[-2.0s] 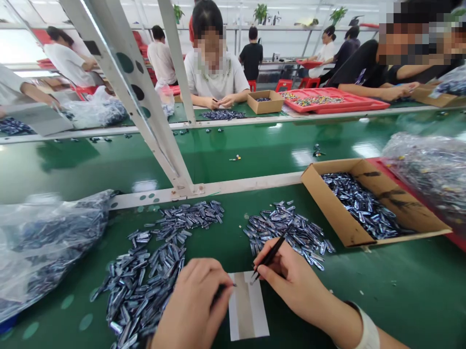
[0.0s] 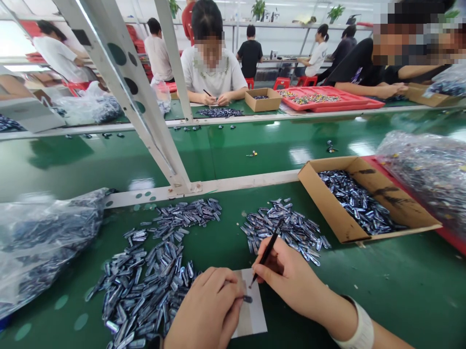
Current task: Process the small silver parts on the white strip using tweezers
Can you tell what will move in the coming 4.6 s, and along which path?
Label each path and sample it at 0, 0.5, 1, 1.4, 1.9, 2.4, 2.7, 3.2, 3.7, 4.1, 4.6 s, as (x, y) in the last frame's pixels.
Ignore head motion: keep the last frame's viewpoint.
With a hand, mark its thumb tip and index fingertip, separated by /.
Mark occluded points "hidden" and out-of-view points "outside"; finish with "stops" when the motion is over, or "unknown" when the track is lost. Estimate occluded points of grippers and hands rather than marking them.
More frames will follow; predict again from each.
black tweezers: (266, 255) (262, 260) (262, 262) (265, 262) (268, 264) (303, 229) (299, 230) (292, 234) (275, 249) (262, 255) (261, 252)
small silver-blue part: hidden hidden hidden hidden hidden hidden (188, 261) (179, 268) (210, 281) (238, 292) (239, 290)
left hand: (233, 300)/(245, 302) (233, 298)/(244, 305) (233, 298)/(245, 304) (229, 302)/(244, 308) (229, 302)/(243, 301) (187, 265)/(187, 266) (192, 258)/(194, 259) (190, 261)/(192, 262) (191, 256)/(197, 255) (229, 294)/(234, 301) (227, 291)/(234, 304)
right hand: (255, 266)/(259, 261) (252, 277)/(256, 270) (252, 280)/(253, 274) (254, 285)/(253, 279) (258, 276)/(259, 272) (282, 233)/(286, 230) (279, 236)/(282, 234) (275, 239)/(277, 237) (262, 256)/(265, 249) (252, 266)/(253, 260) (250, 264)/(253, 258)

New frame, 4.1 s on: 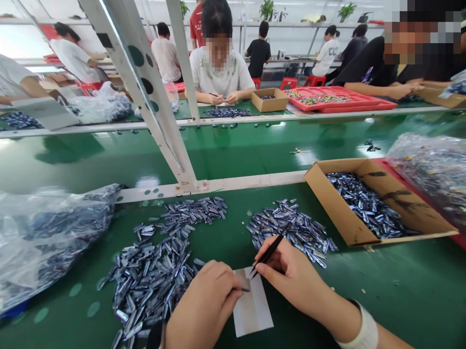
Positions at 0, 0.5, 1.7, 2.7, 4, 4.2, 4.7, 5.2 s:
black tweezers: (267, 254) (266, 251) (264, 255) (267, 259) (285, 240) (271, 252) (268, 254) (268, 254)
small silver-blue part: hidden hidden hidden hidden hidden (216, 272) (240, 286) (246, 290)
left hand: (233, 291)/(239, 297) (232, 288)/(239, 301) (233, 288)/(238, 303) (233, 290)/(242, 296) (197, 255)/(204, 253) (217, 269)/(228, 272) (231, 291)/(240, 291) (237, 294)/(242, 302)
right hand: (257, 265)/(259, 259) (255, 263)/(258, 257) (254, 269)/(257, 260) (256, 269)/(260, 262) (269, 247)/(275, 242) (260, 260)/(264, 248) (258, 263)/(260, 258) (259, 263)/(261, 259)

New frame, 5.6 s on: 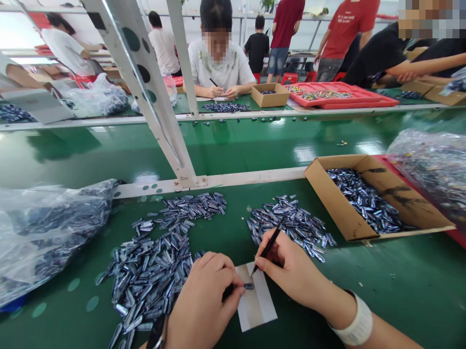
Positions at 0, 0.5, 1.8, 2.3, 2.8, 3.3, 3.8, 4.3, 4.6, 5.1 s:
black tweezers: (268, 247) (266, 253) (269, 256) (316, 224) (273, 248) (269, 250) (270, 249) (268, 255) stops
small silver-blue part: hidden hidden hidden hidden (231, 269) (248, 290) (249, 289) stops
left hand: (235, 288)/(240, 295) (235, 288)/(241, 296) (236, 288)/(245, 294) (200, 254)/(209, 252) (224, 268)/(230, 273) (234, 292)/(246, 295) (236, 287)/(245, 298) (235, 289)/(244, 299) (236, 288)/(244, 299) (237, 292)/(247, 300)
right hand: (257, 258)/(262, 251) (254, 266)/(260, 257) (258, 269)/(260, 264) (288, 226)/(298, 224) (264, 254)/(267, 248) (259, 260)/(263, 255) (259, 257)/(265, 253) (257, 267)/(262, 262) (257, 269)/(261, 262) (260, 270)/(263, 263)

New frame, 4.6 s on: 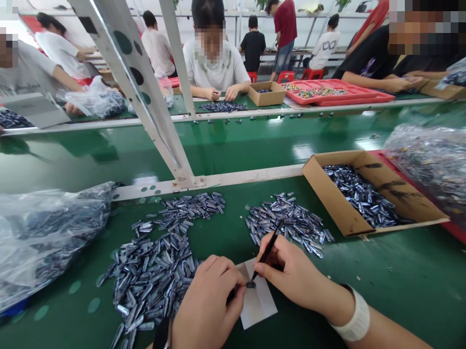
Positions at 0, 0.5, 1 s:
black tweezers: (267, 252) (267, 255) (291, 230)
small silver-blue part: (248, 284) (249, 284) (268, 245)
left hand: (236, 286)/(243, 296) (237, 289)/(246, 297) (219, 273)/(232, 266)
right hand: (255, 266)/(260, 259) (258, 267)/(261, 260) (273, 235)/(280, 233)

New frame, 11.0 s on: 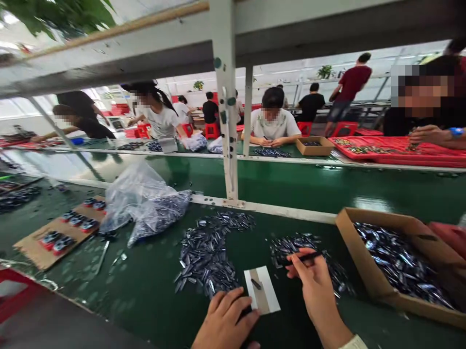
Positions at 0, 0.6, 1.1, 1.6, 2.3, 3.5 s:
black tweezers: (306, 258) (298, 255) (289, 263) (287, 264) (285, 263) (284, 261)
small silver-blue part: (256, 284) (261, 283) (264, 286) stops
left hand: (258, 345)/(260, 314) (255, 276)/(261, 280) (259, 279)/(262, 281) (256, 274)/(258, 281) (257, 272)/(258, 282) (256, 274)/(262, 280)
right hand: (292, 253)/(298, 252) (289, 252)/(294, 251) (278, 267)/(282, 264) (278, 266)/(283, 265) (277, 261)/(283, 263) (274, 262)/(280, 262)

